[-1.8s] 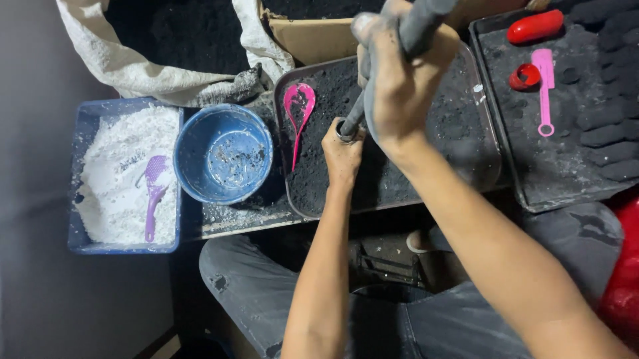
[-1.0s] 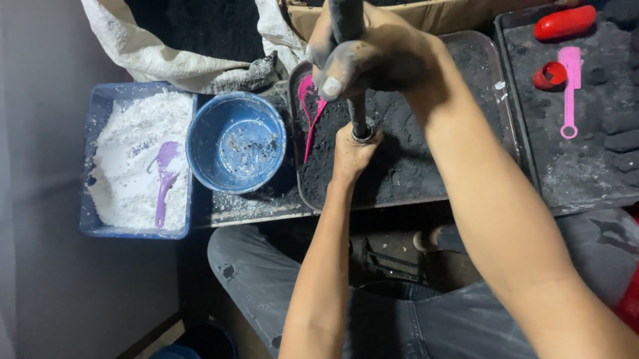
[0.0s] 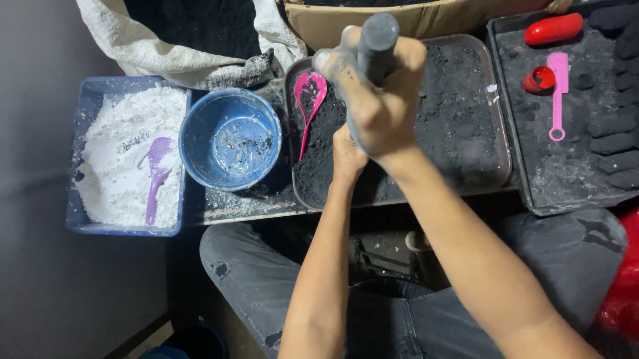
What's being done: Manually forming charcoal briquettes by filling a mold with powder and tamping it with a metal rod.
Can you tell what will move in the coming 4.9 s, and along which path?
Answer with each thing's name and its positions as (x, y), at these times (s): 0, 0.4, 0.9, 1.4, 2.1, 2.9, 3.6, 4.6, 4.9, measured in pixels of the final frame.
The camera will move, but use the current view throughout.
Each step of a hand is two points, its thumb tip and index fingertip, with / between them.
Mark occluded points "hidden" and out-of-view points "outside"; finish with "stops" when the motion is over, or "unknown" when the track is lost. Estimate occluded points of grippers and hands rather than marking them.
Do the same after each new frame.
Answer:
long gray tamping rod: (367, 85) (399, 65) (395, 84) (409, 77) (441, 60) (465, 81) (525, 124) (507, 150) (512, 151)
silver metal mold tube: (359, 139) (360, 141) (361, 141) (360, 138) (354, 141) (363, 142) (365, 149) (356, 152) (366, 137)
left hand: (373, 135)/(367, 138) (377, 135)/(369, 136) (374, 139)/(372, 135) (377, 135)/(367, 138) (344, 145)/(349, 124) (373, 148)/(366, 126) (376, 158)/(369, 139) (370, 159)/(353, 159) (370, 153)/(367, 134)
right hand: (328, 60)/(350, 93) (386, 73)/(379, 43) (359, 71)/(367, 66) (384, 73)/(388, 50) (427, 49)/(445, 67) (453, 43)/(467, 38) (615, 106)/(590, 134) (580, 160)/(564, 176) (582, 161)/(568, 179)

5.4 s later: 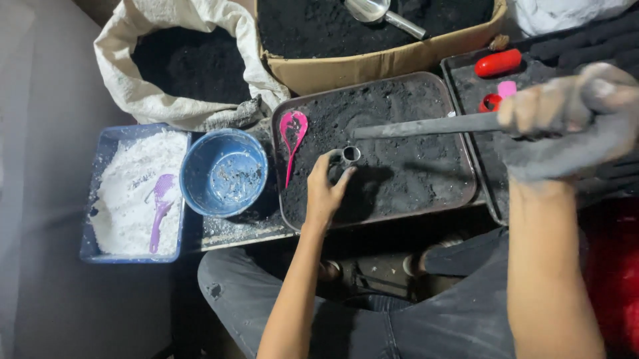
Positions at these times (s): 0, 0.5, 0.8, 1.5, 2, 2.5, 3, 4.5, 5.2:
long gray tamping rod: (479, 123) (413, 130) (370, 115) (363, 128) (352, 113) (342, 118) (346, 117) (379, 145) (490, 129)
silver metal mold tube: (348, 162) (336, 171) (334, 165) (336, 167) (341, 169) (340, 170) (335, 172) (344, 174) (321, 172)
left hand: (352, 169)/(340, 152) (342, 176)/(335, 159) (336, 172)/(331, 153) (351, 157)/(343, 162) (358, 163)/(345, 171) (358, 164)/(346, 168) (346, 179)/(334, 163) (350, 182)/(341, 164) (335, 173)/(328, 161)
right hand: (595, 96)/(578, 125) (437, 94)/(451, 125) (365, 91)/(392, 113) (348, 110)/(371, 118) (333, 79)/(352, 87) (324, 115)/(347, 109) (328, 101)/(338, 98) (365, 127)/(382, 132) (564, 83)/(571, 95)

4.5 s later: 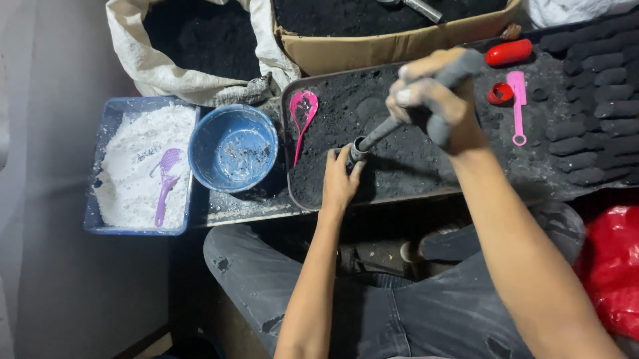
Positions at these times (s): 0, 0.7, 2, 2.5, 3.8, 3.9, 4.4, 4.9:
long gray tamping rod: (411, 112) (504, 113) (483, 130) (481, 141) (416, 212) (420, 219) (395, 205) (395, 208)
silver metal mold tube: (355, 155) (336, 150) (363, 154) (360, 165) (357, 126) (361, 132) stops
left hand: (362, 163)/(353, 145) (350, 151)/(342, 140) (329, 146)/(365, 137) (356, 150)/(372, 141) (349, 104)/(324, 124) (352, 107)/(336, 123) (356, 113)/(357, 123) (359, 115)/(360, 123)
right hand: (400, 94)/(415, 99) (581, 69)/(587, 81) (516, 110)/(518, 131) (518, 124)/(496, 131) (438, 250)/(424, 248) (434, 246)/(425, 249) (413, 231)/(411, 228) (409, 230)/(404, 233)

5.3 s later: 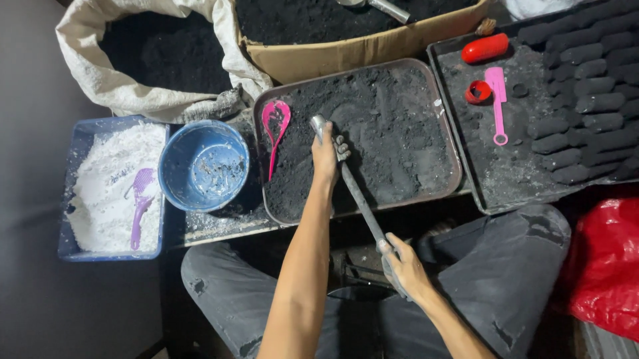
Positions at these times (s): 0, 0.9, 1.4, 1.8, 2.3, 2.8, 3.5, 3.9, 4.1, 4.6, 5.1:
long gray tamping rod: (366, 214) (365, 214) (365, 214) (364, 211) (364, 210) (364, 208) (362, 206) stops
right hand: (381, 242)/(384, 246) (379, 239)/(374, 245) (377, 238)/(373, 243) (376, 235)/(372, 240) (376, 234)/(372, 238) (376, 233)/(373, 237) (375, 231)/(372, 234) (374, 229)/(372, 232) (375, 229)/(372, 231) stops

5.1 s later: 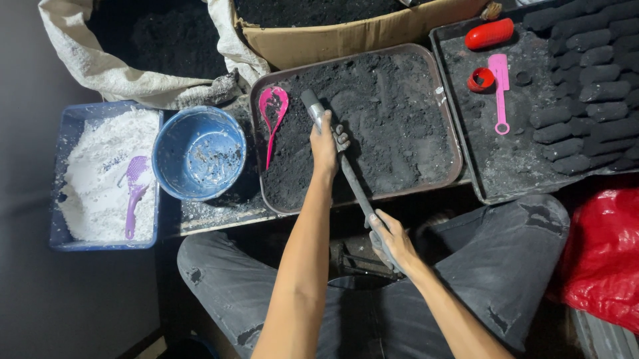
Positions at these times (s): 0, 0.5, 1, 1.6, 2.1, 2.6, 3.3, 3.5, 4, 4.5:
long gray tamping rod: (358, 189) (358, 188) (357, 187) (355, 186) (367, 194) (394, 164) (392, 160) stops
silver metal mold tube: (324, 126) (325, 126) (324, 125) (324, 126) (336, 127) (383, 101) (381, 95) stops
black cylindrical charcoal briquette: (310, 100) (310, 100) (310, 98) (309, 99) (316, 101) (316, 101) (315, 101) (328, 103) (410, 153) (412, 153)
left hand: (330, 111)/(332, 118) (329, 111)/(332, 117) (329, 111)/(332, 117) (329, 111)/(332, 118) (342, 115)/(342, 123) (336, 110)/(325, 88) (326, 118)/(314, 84) (337, 127)/(329, 91) (399, 166)/(412, 140) (412, 178)/(420, 125)
right hand: (371, 213)/(369, 215) (370, 211)/(369, 213) (371, 211)/(369, 211) (370, 209)/(369, 209) (378, 216)/(376, 214) (400, 190)/(389, 195) (392, 187)/(415, 176) (410, 182)/(428, 174) (399, 160)/(410, 143) (413, 139)/(422, 135)

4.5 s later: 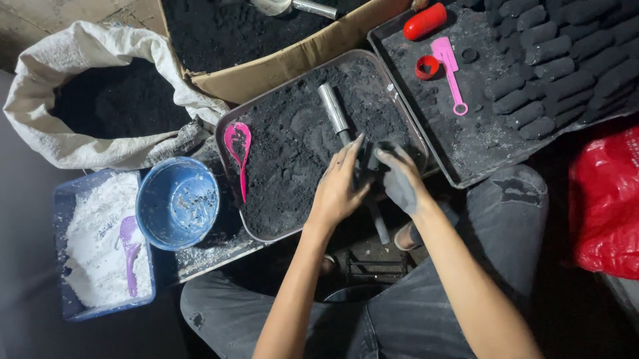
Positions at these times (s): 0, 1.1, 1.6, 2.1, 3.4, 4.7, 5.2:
long gray tamping rod: (354, 163) (354, 163) (354, 163) (354, 163) (354, 163) (351, 164) (376, 122)
silver metal mold tube: (332, 109) (332, 109) (332, 109) (332, 109) (332, 109) (239, 98) (246, 195)
black cylindrical charcoal briquette: (370, 160) (373, 170) (455, 133) (511, 109) (516, 100) (524, 117) (524, 117)
left hand: (371, 186)/(363, 135) (361, 192)/(372, 146) (335, 194)/(328, 161) (330, 197)/(323, 176) (324, 194)/(317, 176) (247, 105)/(240, 85) (257, 187)/(245, 178)
right hand: (367, 147)/(381, 138) (373, 190)/(376, 157) (434, 135)/(449, 118) (495, 105)/(516, 94) (490, 102)/(513, 92) (360, 176)/(358, 159) (370, 128)/(378, 114)

